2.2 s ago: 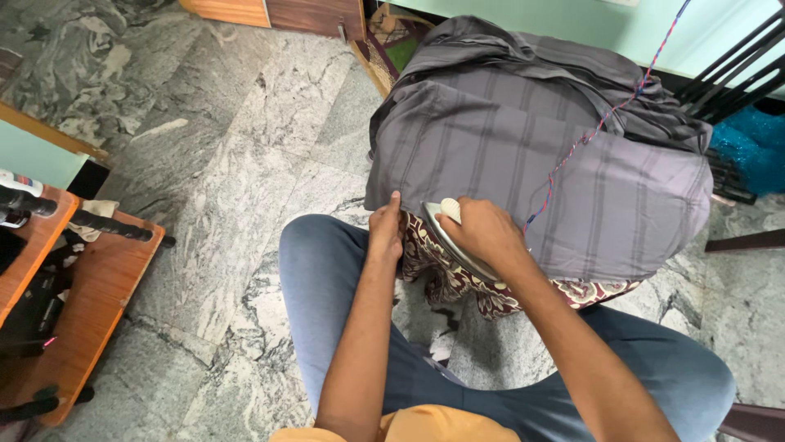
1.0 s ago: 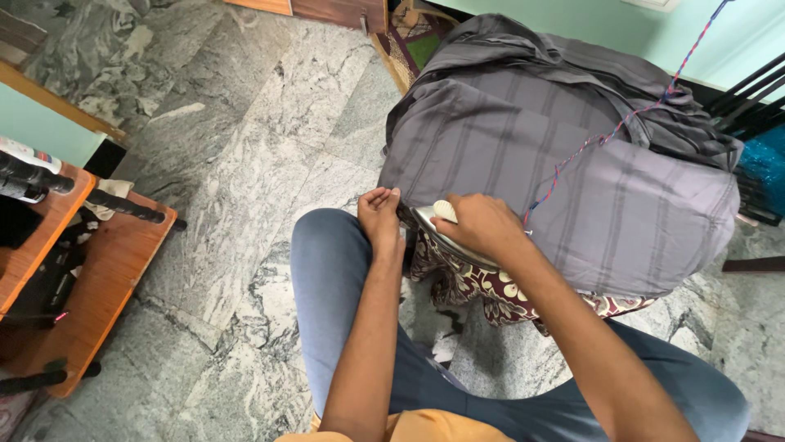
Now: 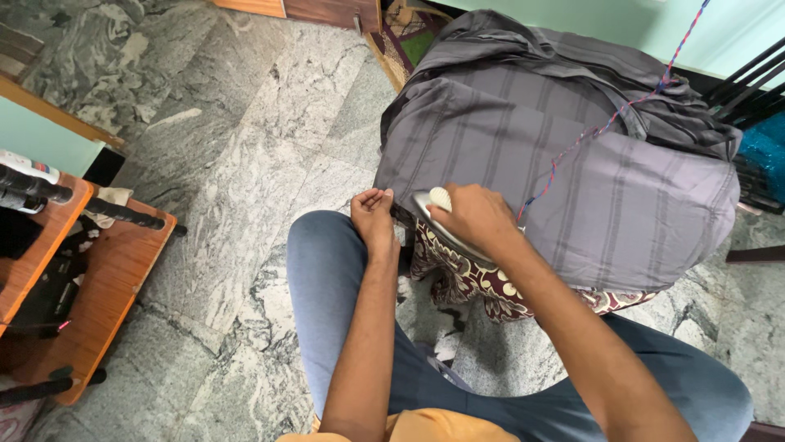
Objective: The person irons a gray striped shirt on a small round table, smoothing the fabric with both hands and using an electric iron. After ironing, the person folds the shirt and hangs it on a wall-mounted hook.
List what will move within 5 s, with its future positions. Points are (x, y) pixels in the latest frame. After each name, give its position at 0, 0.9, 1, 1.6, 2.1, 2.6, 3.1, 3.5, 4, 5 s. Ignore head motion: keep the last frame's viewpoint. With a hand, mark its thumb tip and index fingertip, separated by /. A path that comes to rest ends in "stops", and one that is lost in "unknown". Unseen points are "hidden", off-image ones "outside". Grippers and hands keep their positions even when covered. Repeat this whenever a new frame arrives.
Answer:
gray striped shirt: (559, 160) (558, 156) (558, 153) (558, 154) (543, 154) (541, 152) (539, 156) (547, 156) (554, 160) (547, 213)
electric iron: (459, 227) (472, 193) (474, 188) (475, 176) (615, 217) (634, 223) (588, 53) (587, 63) stops
left hand: (389, 192)/(375, 190) (386, 191)/(374, 190) (386, 192)/(374, 188) (439, 208)/(426, 187) (438, 208)/(429, 187) (476, 232)/(475, 212) (481, 240)/(477, 213) (483, 260)/(482, 220) (501, 268)/(505, 258) (482, 361)/(499, 348)
right hand: (429, 211)/(447, 199) (448, 169)/(472, 163) (449, 161)/(473, 158) (452, 148)/(476, 146) (583, 195)/(611, 180) (609, 196)/(634, 184) (602, 56)/(617, 52) (608, 101)/(655, 65) (550, 294)/(554, 273) (568, 387)/(545, 356)

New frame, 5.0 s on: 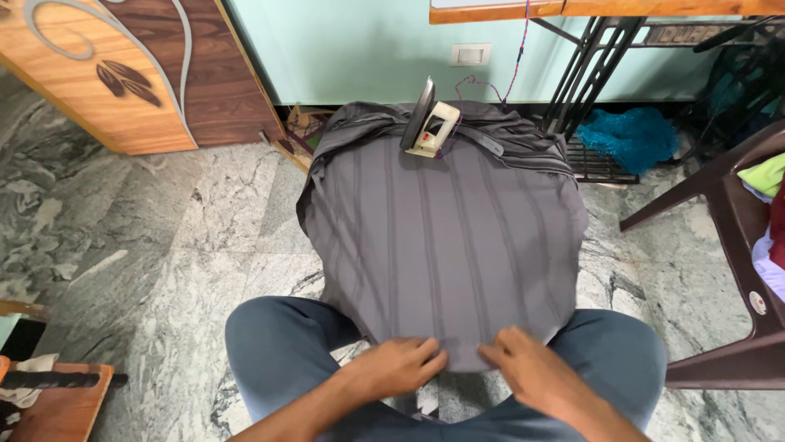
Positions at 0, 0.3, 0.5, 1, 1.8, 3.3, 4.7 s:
gray striped shirt: (442, 233) (440, 236) (440, 223) (434, 223) (440, 219) (431, 214) (432, 191)
electric iron: (429, 123) (429, 123) (429, 123) (429, 123) (415, 164) (464, 282) outside
left hand: (428, 374)/(438, 356) (407, 382)/(412, 373) (404, 392)/(408, 382) (341, 239)/(337, 237) (330, 225)/(335, 215) (351, 242)/(339, 213) (441, 9)/(437, 12)
right hand: (509, 370)/(482, 351) (497, 378)/(471, 361) (478, 357)/(476, 353) (498, 217)/(504, 208) (418, 159)/(416, 140) (447, 286)/(468, 270) outside

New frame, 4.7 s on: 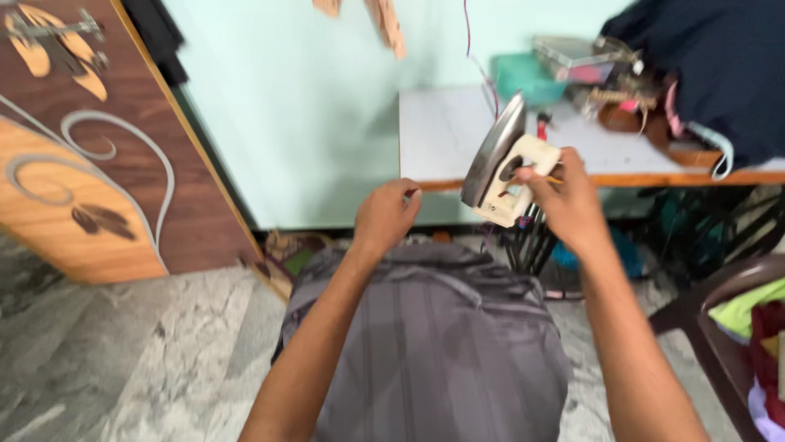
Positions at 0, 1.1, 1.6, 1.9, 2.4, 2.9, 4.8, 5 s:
gray striped shirt: (423, 350) (423, 350) (423, 354) (420, 375) (416, 406) (415, 412) (477, 333) (476, 346)
electric iron: (509, 166) (474, 126) stops
left hand: (418, 192)/(414, 190) (401, 225)/(398, 225) (385, 299)/(382, 296) (417, 329)/(418, 334) (381, 338)/(391, 356) (362, 386)/(367, 378) unknown
right hand: (526, 170)/(539, 162) (462, 198)/(471, 192) (458, 293)/(455, 279) (467, 331)/(463, 312) (465, 418)/(459, 405) outside (597, 102)/(637, 106) (600, 85)/(575, 115)

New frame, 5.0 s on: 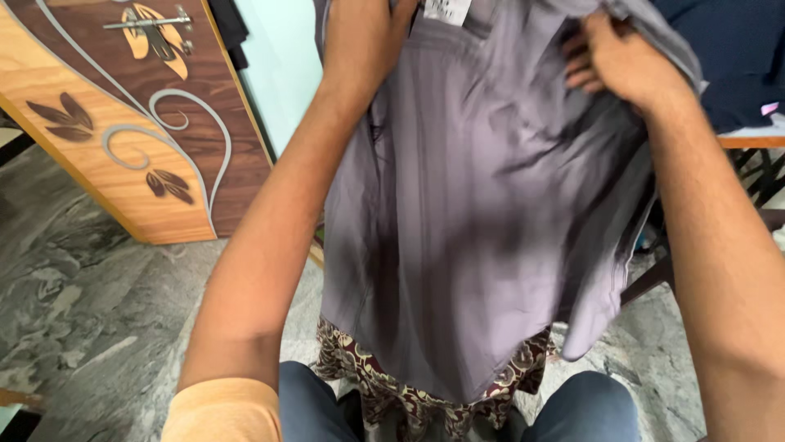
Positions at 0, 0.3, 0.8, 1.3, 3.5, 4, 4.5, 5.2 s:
gray striped shirt: (485, 184) (489, 173) (468, 186) (478, 228) (414, 154) (422, 158) (443, 216) (477, 291)
left hand: outside (396, 6)/outside outside outside unknown
right hand: (585, 16)/(572, 47) outside (450, 218)/(466, 172) (502, 266)/(541, 231) outside (784, 141)/(780, 139) (766, 155)/(764, 151) (680, 245)/(679, 241)

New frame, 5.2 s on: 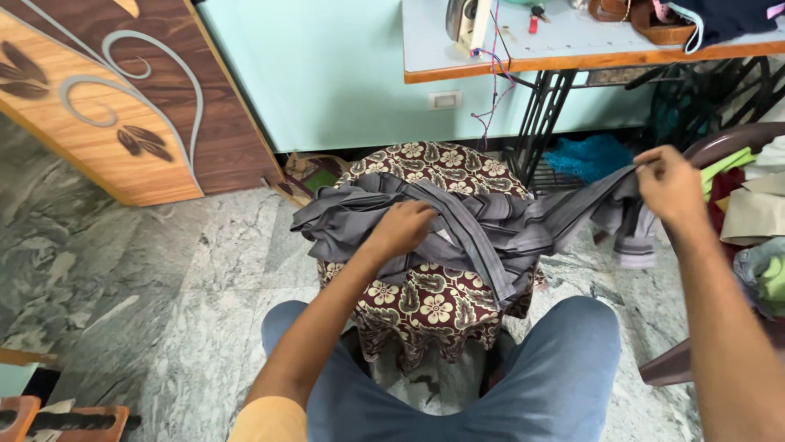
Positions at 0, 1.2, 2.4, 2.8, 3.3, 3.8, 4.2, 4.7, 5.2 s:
gray striped shirt: (448, 227) (435, 219) (395, 208) (425, 195) (439, 182) (413, 160) (389, 140) (446, 79) (462, 132)
left hand: (425, 227)/(436, 214) (435, 165)/(437, 159) (452, 181)/(454, 175) (430, 124)/(435, 123) (432, 79)/(441, 86) (371, 10)/(390, 23) outside outside outside
right hand: (643, 169)/(642, 165) (518, 214)/(520, 204) (479, 171)/(472, 148) (442, 212)/(453, 186) (496, 206)/(495, 189) (496, 235)/(522, 216) (638, 144)/(637, 141) (771, 44)/outside (674, 36)/outside

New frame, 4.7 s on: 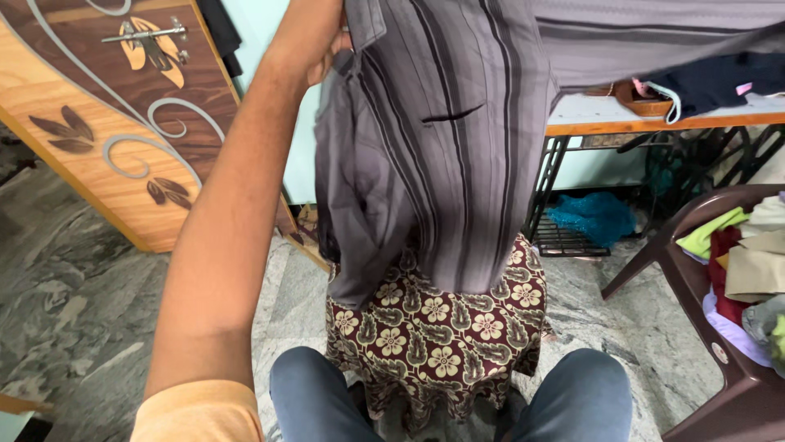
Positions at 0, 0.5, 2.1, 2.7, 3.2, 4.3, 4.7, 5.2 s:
gray striped shirt: (442, 135) (455, 181) (409, 235) (433, 302) (430, 298) (423, 309) stops
left hand: outside/(349, 6) (414, 20)/(430, 32) (406, 98)/(405, 98) (460, 207)/(456, 206) (463, 216)/(458, 215) (430, 252)/(431, 261) (426, 246)/(430, 236) (426, 240)/(422, 227)
right hand: (722, 112)/(746, 94) (636, 104)/(690, 49) (528, 167)/(527, 175) (527, 268)/(528, 272) (503, 246)/(510, 249) (489, 265)/(487, 249) stops

